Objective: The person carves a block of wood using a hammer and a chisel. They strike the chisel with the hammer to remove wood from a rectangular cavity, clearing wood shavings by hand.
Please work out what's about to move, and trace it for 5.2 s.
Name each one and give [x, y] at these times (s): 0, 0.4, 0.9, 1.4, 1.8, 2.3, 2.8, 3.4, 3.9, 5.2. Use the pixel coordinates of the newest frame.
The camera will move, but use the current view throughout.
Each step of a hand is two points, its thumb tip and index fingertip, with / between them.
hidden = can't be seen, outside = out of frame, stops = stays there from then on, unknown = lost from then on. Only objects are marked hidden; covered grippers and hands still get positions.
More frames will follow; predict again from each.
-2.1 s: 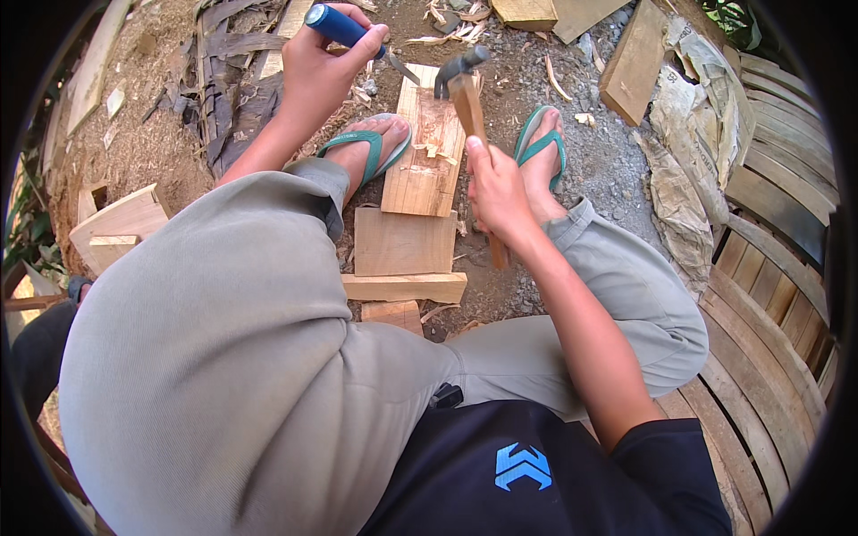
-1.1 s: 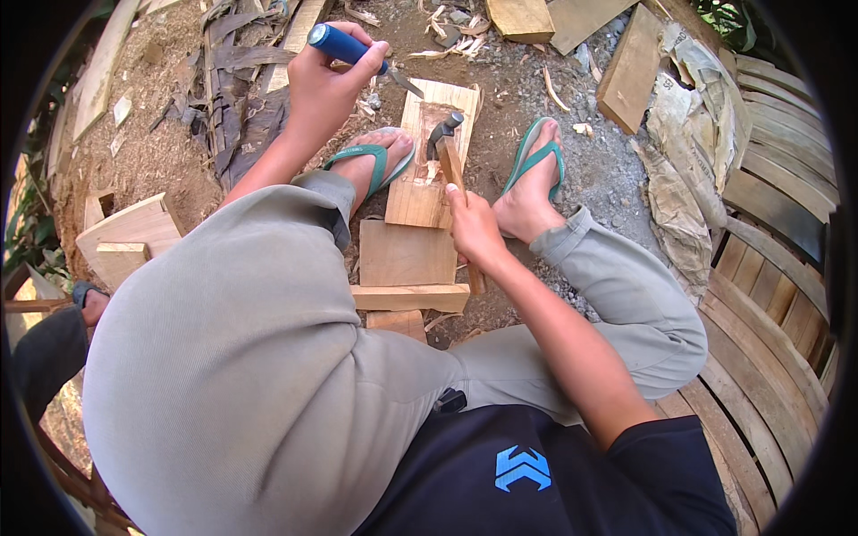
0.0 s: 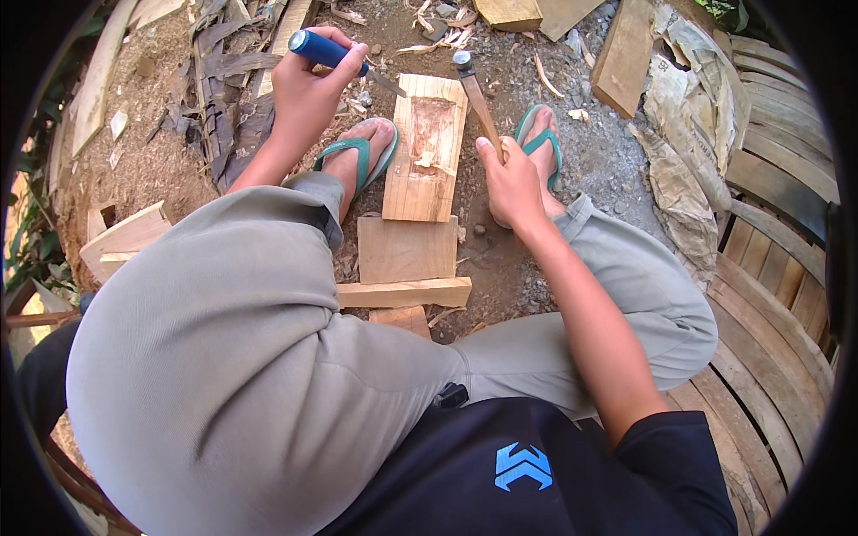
blue-handled chisel: [351, 62] [328, 76] [324, 65] [325, 65] [320, 62] [318, 62] [307, 56] [309, 57] [316, 61] [312, 65]
wooden-handled claw hammer: [485, 123] [463, 112] stops
left hand: [364, 49]/[350, 45] [339, 59]/[324, 55] [334, 53]/[320, 48] [334, 50]/[319, 50] [333, 50]/[319, 50] [333, 49]/[319, 50] [322, 47]/[306, 44] stops
right hand: [483, 142]/[493, 153] [437, 150]/[448, 122] [428, 153]/[430, 148] [448, 120]/[446, 115] [451, 158]/[454, 158] [450, 20]/[462, 12] [429, 159]/[437, 157] [467, 52]/[467, 48] [425, 168]/[443, 162] [464, 75]/[474, 59]

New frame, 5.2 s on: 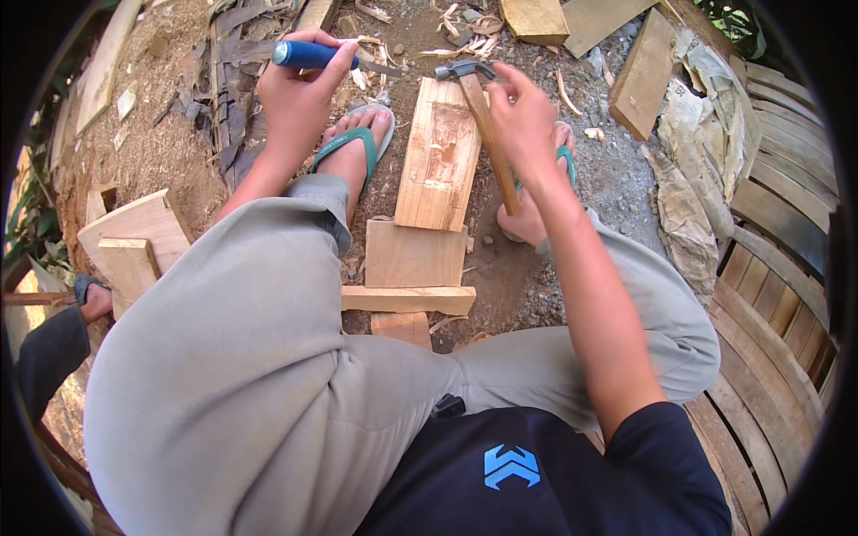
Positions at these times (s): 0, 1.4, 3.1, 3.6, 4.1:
wood block with rectangular cavity: [441, 153] [444, 156] [575, 14] [573, 18] [573, 32]
right hand: [493, 86]/[504, 70] [460, 115]/[456, 82] [569, 52]/[552, 31] [582, 56]/[564, 34] [612, 29]/outside

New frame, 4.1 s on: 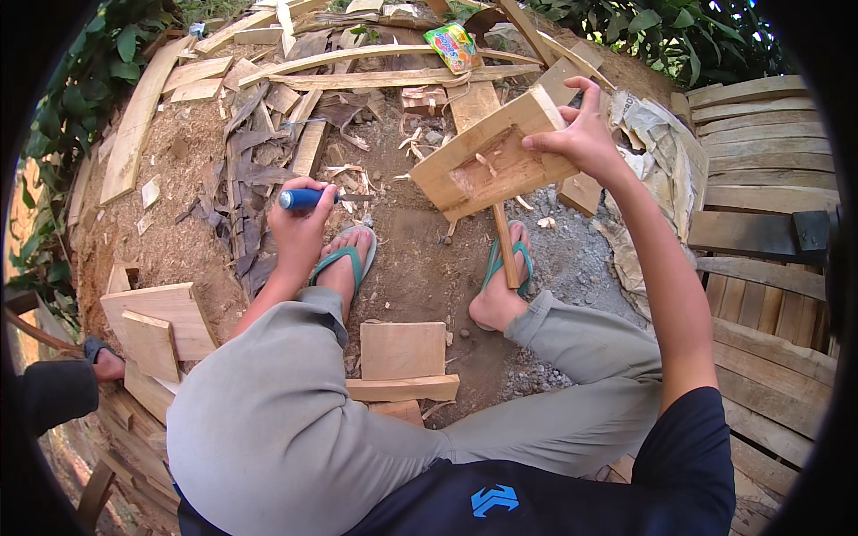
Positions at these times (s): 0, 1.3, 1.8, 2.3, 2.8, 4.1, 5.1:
blue-handled chisel: [327, 198] [325, 200] [348, 209] [288, 164] [132, 85] [76, 138] [396, 200]
wooden-handled claw hammer: [501, 221] [501, 221] [501, 221] [536, 221] [724, 343] [740, 370] [524, 200]
wood block with rectangular cavity: [493, 155] [414, 265] stops
left hand: [333, 190]/[320, 185] [327, 188]/[314, 184] [355, 201]/[345, 192] [289, 151]/[278, 143] [114, 49]/[112, 39] unknown
right hand: [527, 139]/[565, 85] [419, 231]/[405, 199] [467, 192]/[470, 180] [512, 226]/[511, 228] [692, 246]/[681, 221] [701, 234]/[704, 192] [511, 209]/[517, 213]

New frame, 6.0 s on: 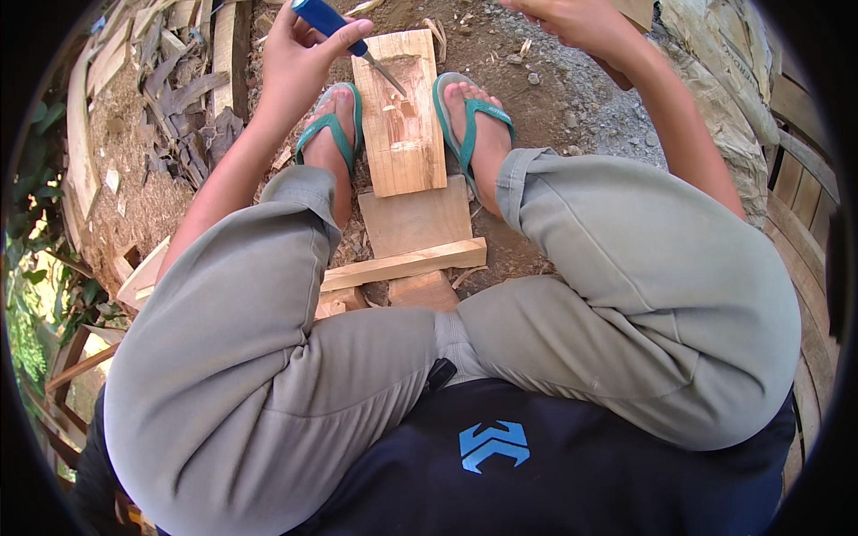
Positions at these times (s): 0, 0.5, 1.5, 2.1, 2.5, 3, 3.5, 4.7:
blue-handled chisel: [351, 39] [356, 75] [368, 65] [370, 69] [380, 53] [387, 59] [355, 38] [367, 54]
wooden-handled claw hammer: [619, 78] outside outside outside outside outside outside outside
left hand: [353, 25]/[339, 12] [375, 44]/[349, 57] [379, 50]/[369, 35] [364, 54]/[367, 31] [378, 36]/[376, 17] [396, 51]/[393, 30] [364, 24]/[363, 4] [365, 31]/[364, 12]
right hand: [506, 1]/[503, 0] [503, 8]/outside [506, 10]/[501, 4] [508, 11]/[503, 3] [502, 4]/[505, 8] outside [515, 15]/outside [520, 24]/outside

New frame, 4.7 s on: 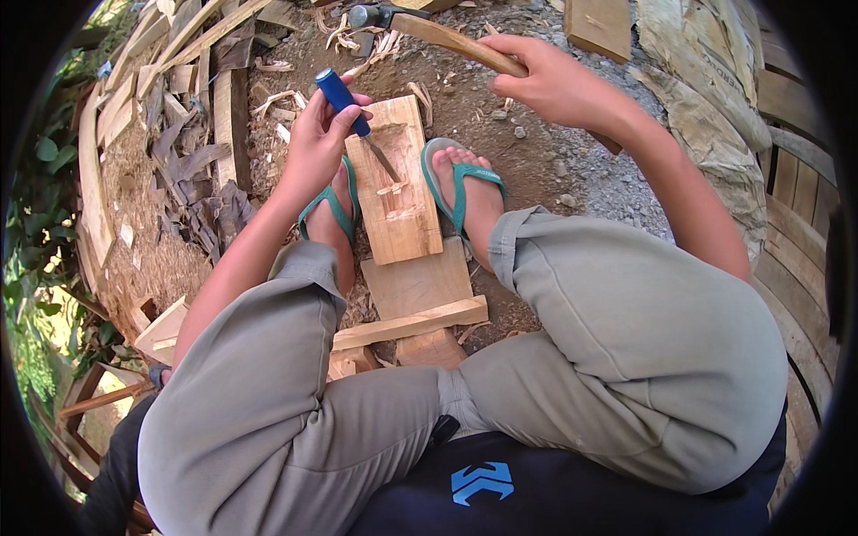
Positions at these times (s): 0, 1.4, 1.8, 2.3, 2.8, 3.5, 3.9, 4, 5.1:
blue-handled chisel: [358, 125] [379, 111] [376, 114] [373, 132] [359, 119] [364, 112] [384, 103] [383, 102] [380, 111]
wooden-handled claw hammer: [466, 47] [449, 21] [420, 29] [449, 19] [450, 25] [439, 26] [427, 19] [421, 6] [442, 9]
left hand: [353, 103]/[352, 81] [383, 83]/[382, 84] [380, 85]/[378, 86] [374, 116]/[376, 107] [361, 111]/[358, 94] [367, 84]/[361, 79] [387, 83]/[370, 85] [388, 83]/[370, 83] [389, 92]/[375, 96]
right hand: [498, 84]/[481, 57] [460, 43]/[426, 33] [465, 35]/[434, 28] [470, 44]/[432, 22] [494, 59]/[447, 27] [483, 52]/[440, 31] [470, 30]/[433, 22] [466, 17]/[427, 9] [479, 34]/[438, 32]

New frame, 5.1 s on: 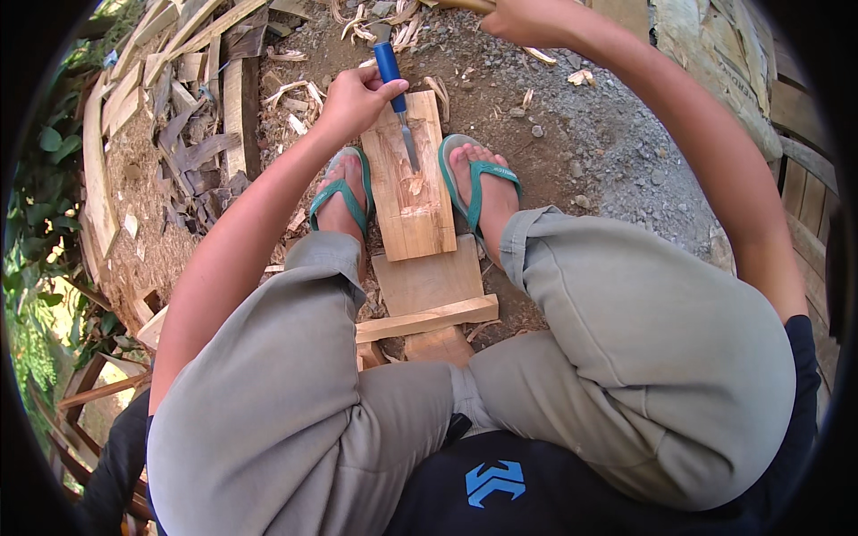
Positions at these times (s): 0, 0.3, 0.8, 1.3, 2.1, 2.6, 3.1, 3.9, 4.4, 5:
blue-handled chisel: [398, 105] [391, 124] [407, 104] [403, 108] [401, 112] [383, 146] [398, 104] [403, 105] [401, 111] [388, 141]
wooden-handled claw hammer: [469, 4] [491, 2] [495, 1] outside [478, 6] [487, 39] hidden hidden outside [474, 25]
left hand: [409, 85]/[394, 88] [398, 113]/[382, 107] [411, 81]/[395, 90] [413, 84]/[399, 91] [411, 88]/[406, 94] [385, 138]/[379, 127] [405, 78]/[387, 87] [415, 79]/[402, 86] [412, 91]/[401, 88] [390, 148]/[388, 131]
right hand: [506, 32]/[463, 27] [508, 23]/[466, 0] [504, 12]/outside [511, 22]/[465, 6] [516, 33]/[469, 18] [529, 63]/[475, 40] [492, 11]/outside [500, 31]/[461, 26] [506, 17]/outside [520, 48]/[466, 21]

